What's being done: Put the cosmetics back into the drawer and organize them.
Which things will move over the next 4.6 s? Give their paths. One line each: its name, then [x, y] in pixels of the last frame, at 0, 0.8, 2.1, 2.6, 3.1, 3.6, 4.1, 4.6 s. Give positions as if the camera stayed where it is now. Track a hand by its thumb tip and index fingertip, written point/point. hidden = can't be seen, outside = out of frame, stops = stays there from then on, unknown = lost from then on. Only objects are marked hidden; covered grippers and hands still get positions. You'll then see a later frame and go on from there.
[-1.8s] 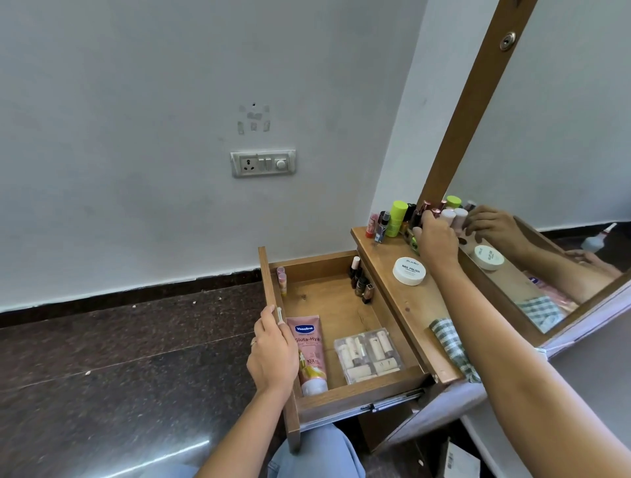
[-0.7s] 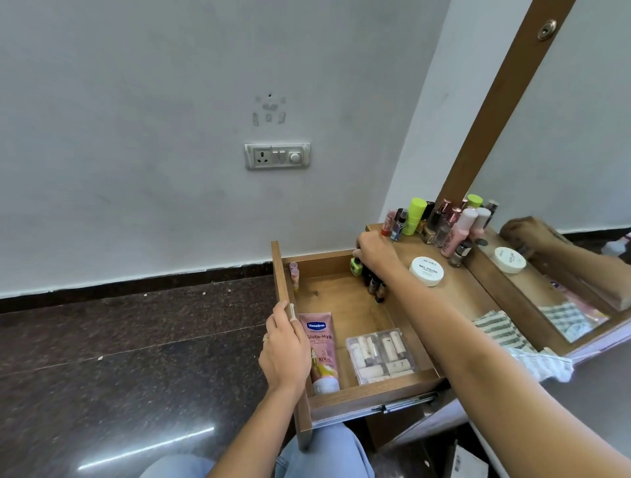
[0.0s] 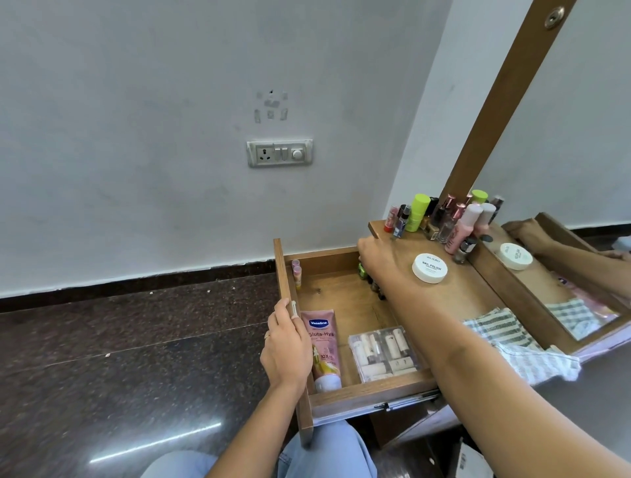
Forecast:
blue patterned bottle with dark cap: [400, 223] [400, 224] [420, 234] stops
mauve nail polish with black cap: [399, 214] [399, 214] [399, 214] [401, 218] [403, 222] [367, 239] [364, 277] hidden
right hand: [371, 254]/[368, 251] [413, 214]/[411, 206] [429, 221]/[426, 213] [408, 206]/[405, 198] [416, 206]/[412, 205] [370, 245]/[379, 228] [372, 266]/[369, 256] [370, 268]/[370, 258]

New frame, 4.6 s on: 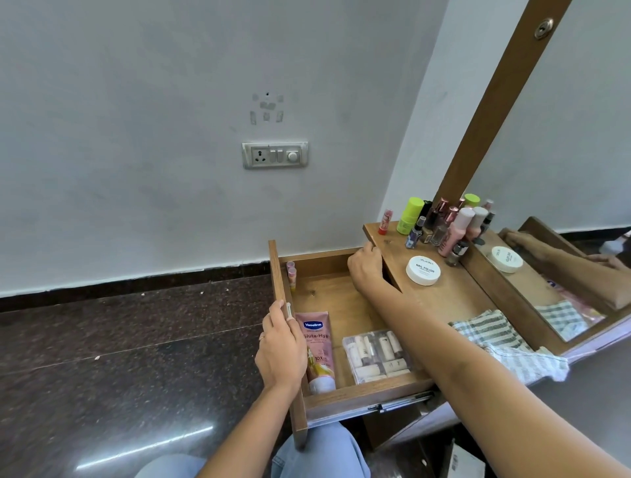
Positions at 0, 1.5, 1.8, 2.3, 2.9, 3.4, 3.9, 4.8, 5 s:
blue patterned bottle with dark cap: [415, 234] [415, 234] [415, 234] [415, 234] [414, 237] [405, 236] [396, 257] [378, 298] [378, 298]
red-pink lip balm tube: [385, 222] [296, 284] stops
right hand: [364, 270]/[365, 260] [299, 285]/[299, 277] [296, 283]/[294, 272] [305, 264]/[310, 258] [423, 224]/[422, 215] [414, 226]/[410, 223] [389, 297]/[381, 293] [405, 252]/[398, 250] [461, 227]/[464, 226]

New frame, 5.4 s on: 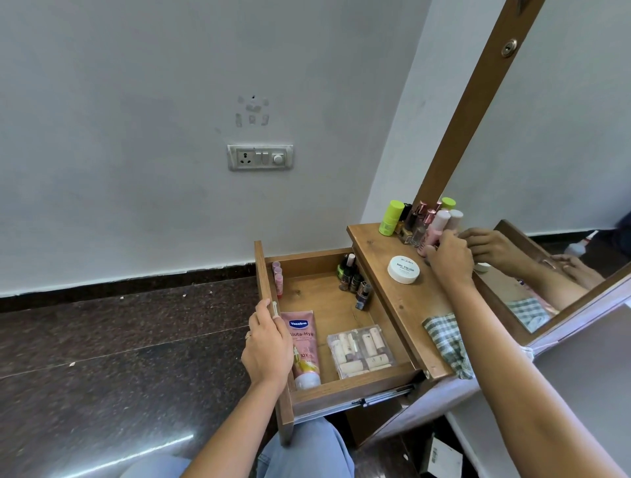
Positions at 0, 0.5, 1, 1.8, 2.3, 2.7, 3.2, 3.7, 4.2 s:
dark nail polish with pale label: [428, 242] [422, 232] [329, 266] [315, 283] [315, 283] [311, 288] [325, 260] [330, 270] [330, 269]
right hand: [429, 251]/[443, 246] [418, 230]/[427, 225] [334, 266]/[333, 261] [358, 224]/[356, 220] [326, 265]/[316, 257] [318, 292]/[312, 286] [331, 264]/[326, 259] [335, 265]/[333, 253] [337, 268]/[334, 254]

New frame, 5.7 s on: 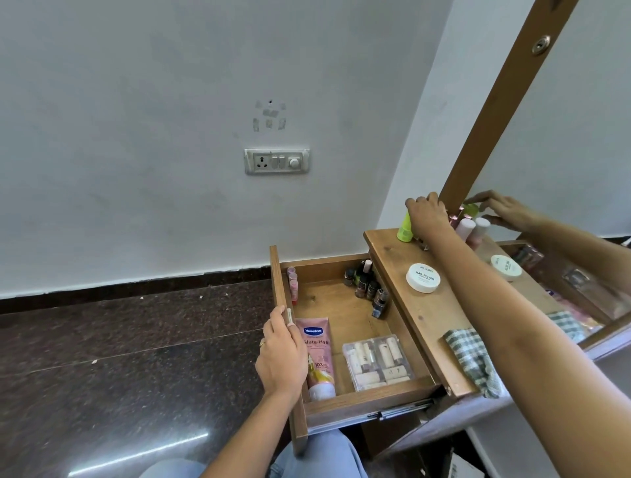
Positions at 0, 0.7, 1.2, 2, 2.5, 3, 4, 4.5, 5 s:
lime green bottle: [406, 227] [380, 232] [372, 314] [379, 328] [386, 314] stops
pink bottle with white cap: [463, 231] [463, 231] [463, 231] [463, 231] [463, 231] [463, 231] [453, 245] [449, 235] [344, 320]
right hand: [421, 212]/[414, 203] [390, 227]/[391, 210] [377, 293]/[365, 292] [375, 304]/[372, 301] [363, 318]/[362, 317] [366, 323]/[366, 321] [458, 248]/[470, 230] [460, 224]/[466, 214] [363, 313]/[361, 305]

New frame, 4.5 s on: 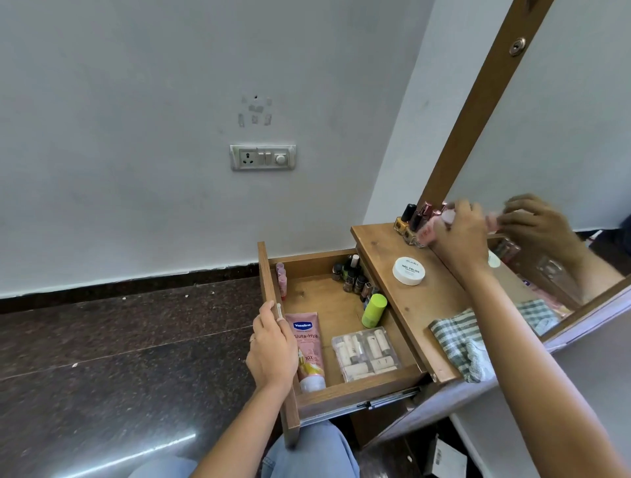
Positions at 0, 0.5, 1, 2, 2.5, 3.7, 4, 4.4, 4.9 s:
pink bottle with white cap: [433, 229] [333, 313] [336, 315] [327, 314] [324, 312] [329, 318] [330, 321] [331, 322] [328, 315]
right hand: [443, 218]/[449, 209] [351, 307]/[349, 299] [354, 301]/[352, 291] [352, 317]/[349, 306] [339, 320]/[330, 302] [340, 328]/[336, 304] [342, 329]/[334, 306] [342, 322]/[332, 308] [341, 318]/[332, 302]

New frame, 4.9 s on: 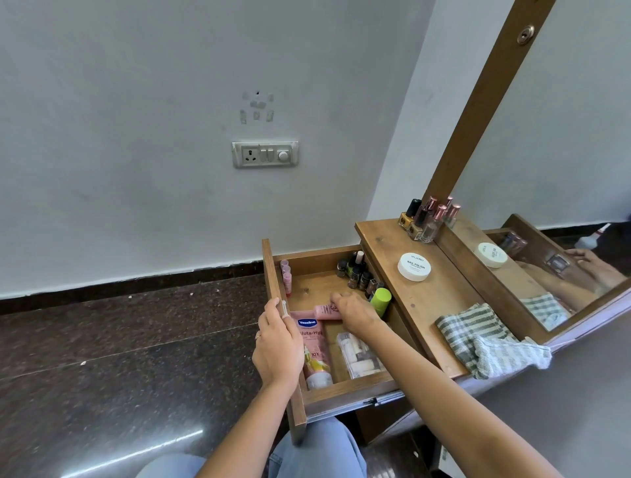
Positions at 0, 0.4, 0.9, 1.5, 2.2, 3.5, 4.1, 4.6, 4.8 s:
pink bottle with white cap: [333, 311] [332, 305] [336, 305] [344, 302] stops
square glass nail polish with copper cap: [416, 228] [416, 228] [416, 228] [416, 228] [415, 229] [338, 270] [345, 279] stops
right hand: [346, 314]/[337, 299] [348, 302]/[336, 291] [351, 300]/[341, 289] [403, 225]/[394, 208] [428, 216]/[430, 207] [342, 258]/[340, 257] [351, 265]/[351, 261] [357, 241]/[359, 236] [413, 200]/[409, 189]

